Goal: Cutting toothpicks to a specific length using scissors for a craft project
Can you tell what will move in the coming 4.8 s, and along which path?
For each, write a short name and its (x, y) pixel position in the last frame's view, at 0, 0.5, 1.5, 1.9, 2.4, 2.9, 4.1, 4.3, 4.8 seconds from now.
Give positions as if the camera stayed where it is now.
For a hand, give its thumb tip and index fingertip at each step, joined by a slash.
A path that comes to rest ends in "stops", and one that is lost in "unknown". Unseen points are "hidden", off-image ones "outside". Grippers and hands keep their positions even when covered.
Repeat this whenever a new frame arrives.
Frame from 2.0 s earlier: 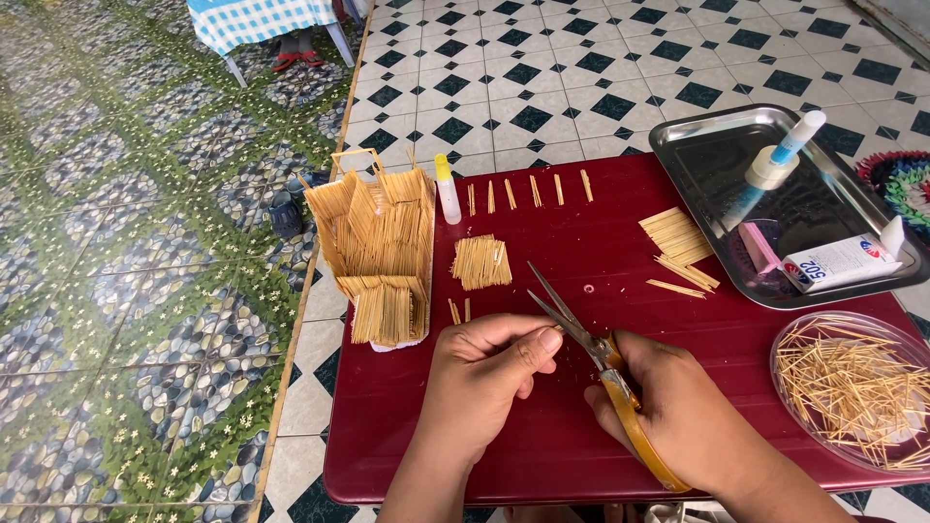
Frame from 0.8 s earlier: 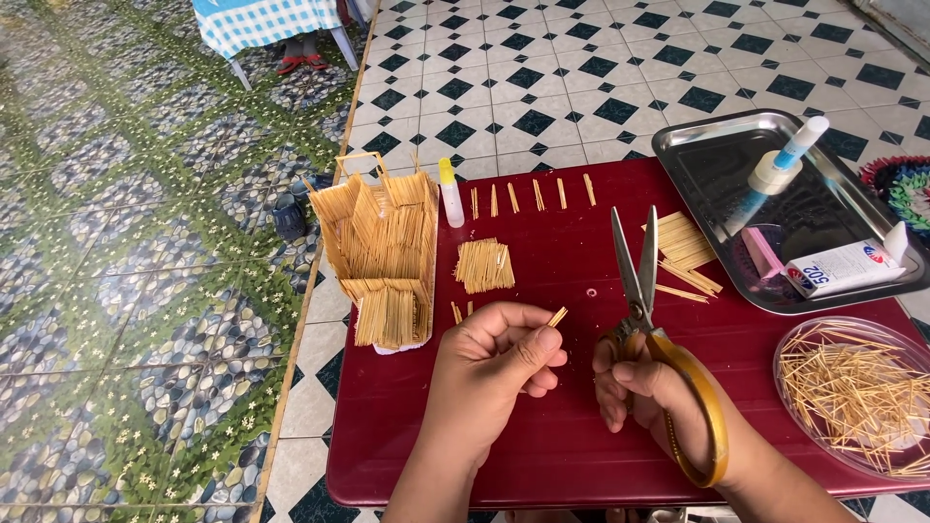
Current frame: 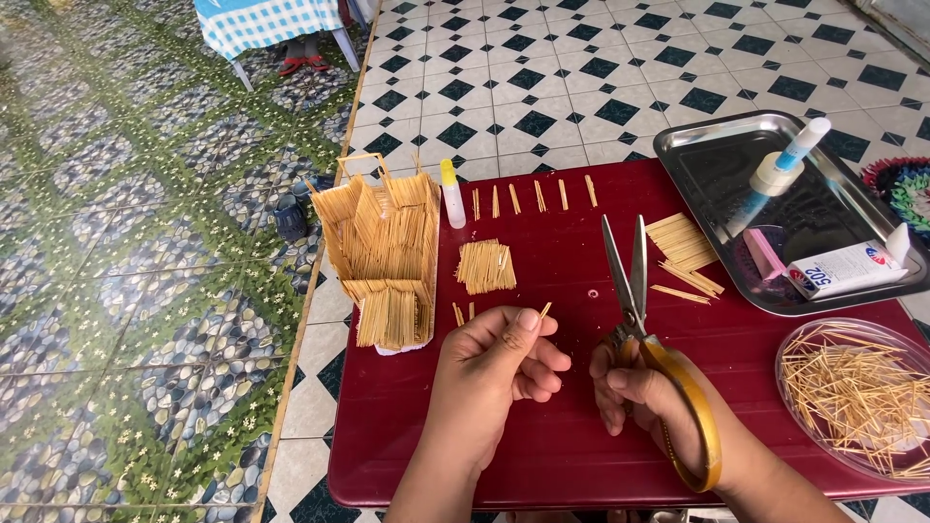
yellow-handled scissors: (638, 336) (626, 349) (607, 371) (607, 372) (606, 374) (604, 371) (652, 326) stops
small bunch of toothpicks: (542, 314) (548, 315) (560, 330) (560, 331) (559, 330) (555, 330) (536, 326) stops
left hand: (533, 312)/(559, 328) (547, 318)/(558, 328) (557, 332)/(563, 336) (557, 333)/(565, 334) (554, 333)/(563, 337) (550, 329)/(558, 328) (533, 321)/(544, 322) stops
right hand: (609, 375)/(605, 390) (599, 386)/(594, 393) (582, 413)/(591, 395) (584, 409)/(596, 397) (593, 401)/(612, 406) (591, 392)/(614, 411) (619, 366)/(617, 379) stops

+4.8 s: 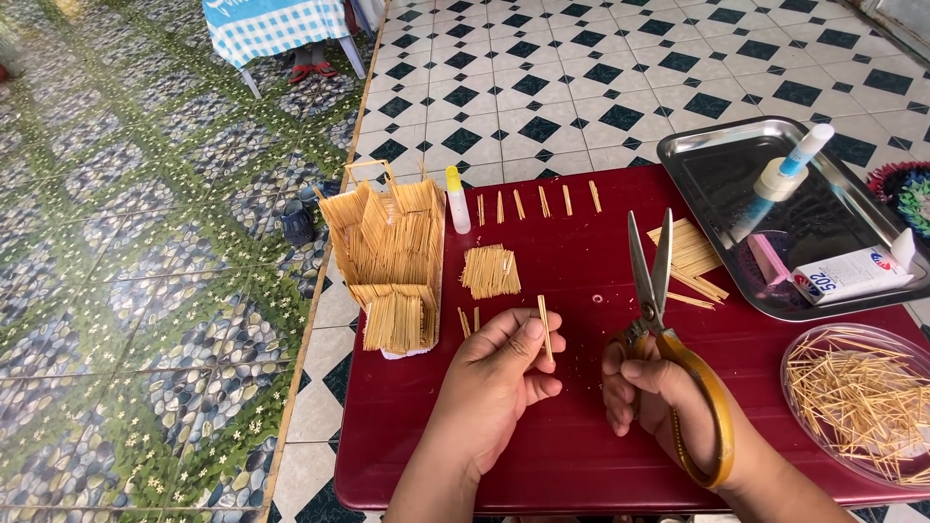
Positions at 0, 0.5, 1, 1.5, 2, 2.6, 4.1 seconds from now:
yellow-handled scissors: (657, 330) (655, 327) (653, 330) (686, 318) (731, 310) (670, 337) (655, 338)
small bunch of toothpicks: (545, 327) (481, 331) (480, 327) stops
small bunch of toothpicks: (689, 301) (689, 301) (689, 301) (689, 301) (631, 311) (544, 326) (565, 333)
left hand: (539, 324)/(560, 319) (479, 348)/(475, 331) (474, 325)/(468, 333) (623, 315)/(633, 303) (678, 296)/(667, 300) (542, 338)/(541, 320) (566, 349)/(572, 321)
right hand: (624, 371)/(622, 379) (623, 371)/(641, 386) (620, 371)/(630, 388) (650, 365)/(650, 374) (688, 357)/(660, 362) (634, 371)/(621, 380) (610, 363)/(637, 382)

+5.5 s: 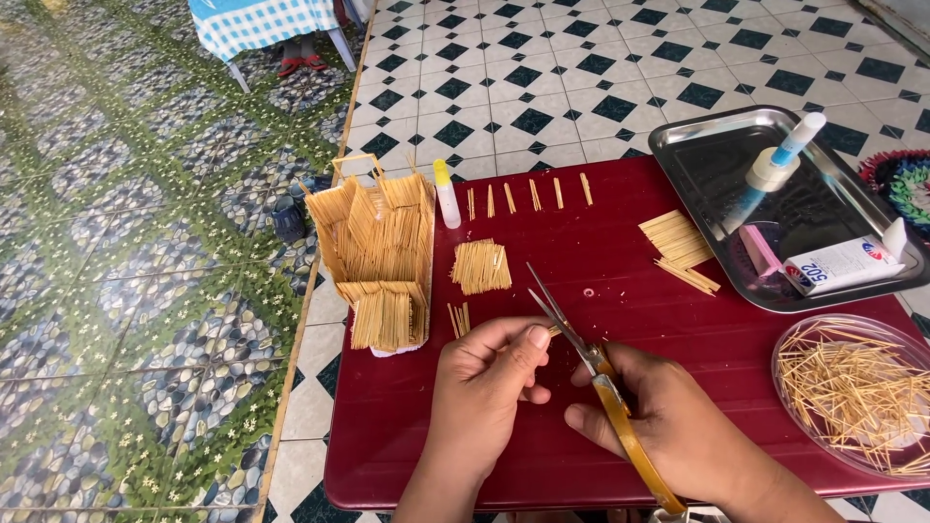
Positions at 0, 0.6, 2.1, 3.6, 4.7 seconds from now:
right hand: (567, 417)/(574, 395) (578, 402)/(604, 409) (570, 414)/(598, 405) (589, 408)/(603, 413) (572, 419)/(583, 396)

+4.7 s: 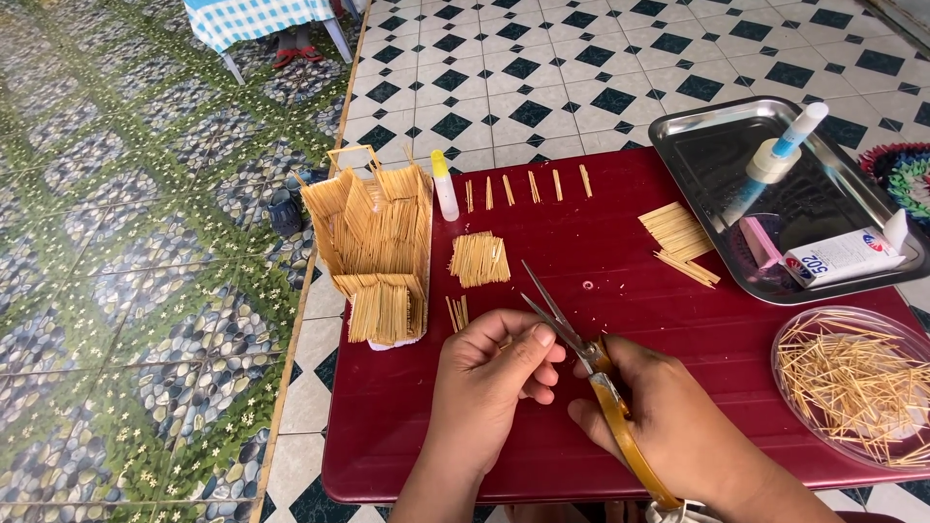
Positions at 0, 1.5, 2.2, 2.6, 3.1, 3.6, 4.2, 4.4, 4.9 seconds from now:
yellow-handled scissors: (597, 369) (594, 368) (657, 327) (637, 339) (607, 347) (599, 359) stops
small bunch of toothpicks: hidden hidden (540, 339) (553, 348) (540, 316) (541, 318) (545, 326) stops
left hand: (550, 332)/(553, 335) (544, 331)/(548, 332) (560, 345)/(566, 334) (587, 366)/(581, 350) (538, 337)/(557, 308) (537, 321)/(552, 315) (539, 327)/(553, 323) stops
right hand: (571, 412)/(581, 388) (589, 395)/(607, 403) (604, 357)/(595, 344) (596, 366)/(600, 375) (574, 383)/(580, 389) (564, 402)/(573, 389) (561, 412)/(571, 386) stops

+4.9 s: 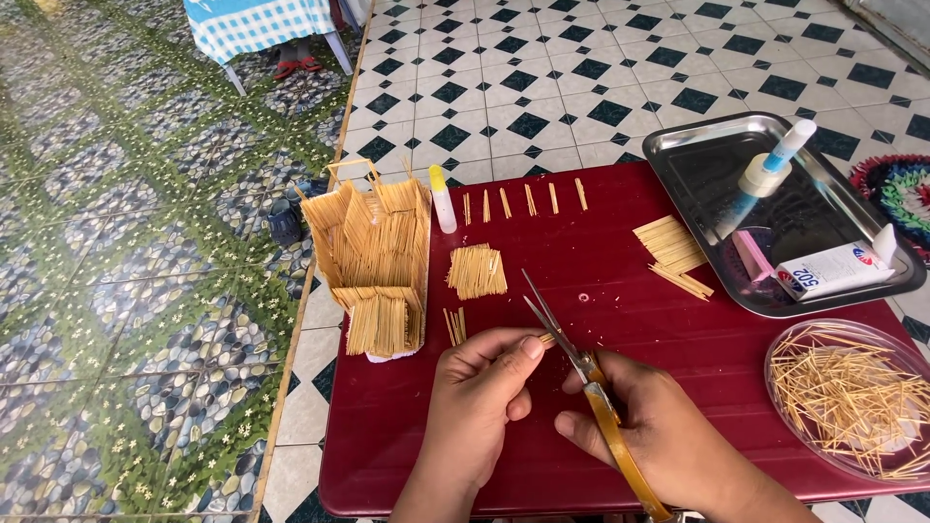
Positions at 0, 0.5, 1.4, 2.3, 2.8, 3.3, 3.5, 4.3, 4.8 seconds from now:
right hand: (558, 423)/(568, 401) (559, 423)/(567, 401) (559, 423)/(567, 399) (560, 418)/(591, 413) (580, 410)/(601, 417) (582, 412)/(595, 419) (582, 413)/(595, 420) (575, 417)/(588, 417) (566, 425)/(570, 398)

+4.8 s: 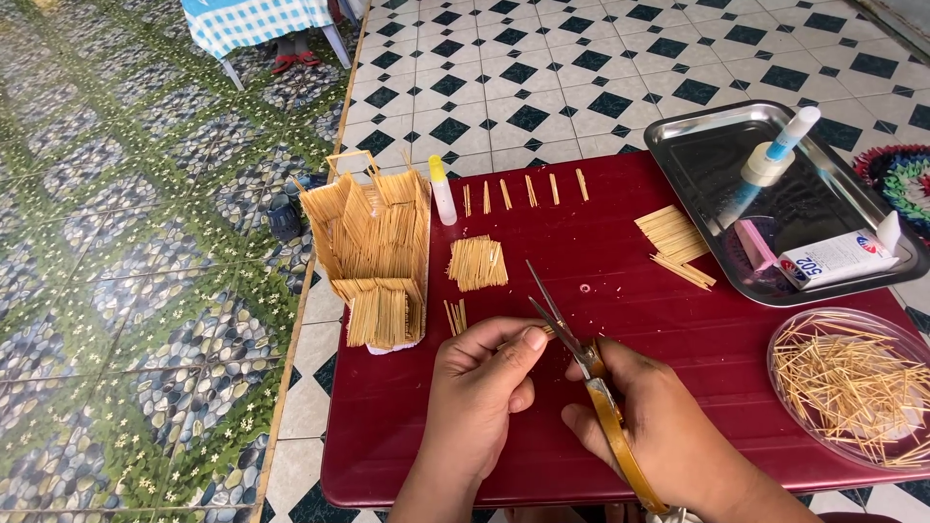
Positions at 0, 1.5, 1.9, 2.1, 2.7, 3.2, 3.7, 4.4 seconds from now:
yellow-handled scissors: (593, 372) (593, 375) (593, 375) (591, 376) (589, 377) (591, 373) (646, 322) (647, 320)
small bunch of toothpicks: (548, 331) (544, 335) (543, 334) (541, 335) (542, 332) (544, 329) (521, 325) (481, 311)
left hand: (541, 333)/(550, 333) (536, 335)/(548, 331) (536, 334)/(547, 331) (534, 334)/(546, 330) (538, 334)/(546, 330) (538, 332)/(547, 334) (514, 320)/(532, 308) (516, 362)/(484, 323)
right hand: (568, 415)/(572, 389) (583, 403)/(599, 414) (586, 403)/(603, 414) (584, 399)/(603, 413) (564, 420)/(558, 383) (569, 417)/(571, 385) (618, 358)/(602, 341) (616, 354)/(599, 342)

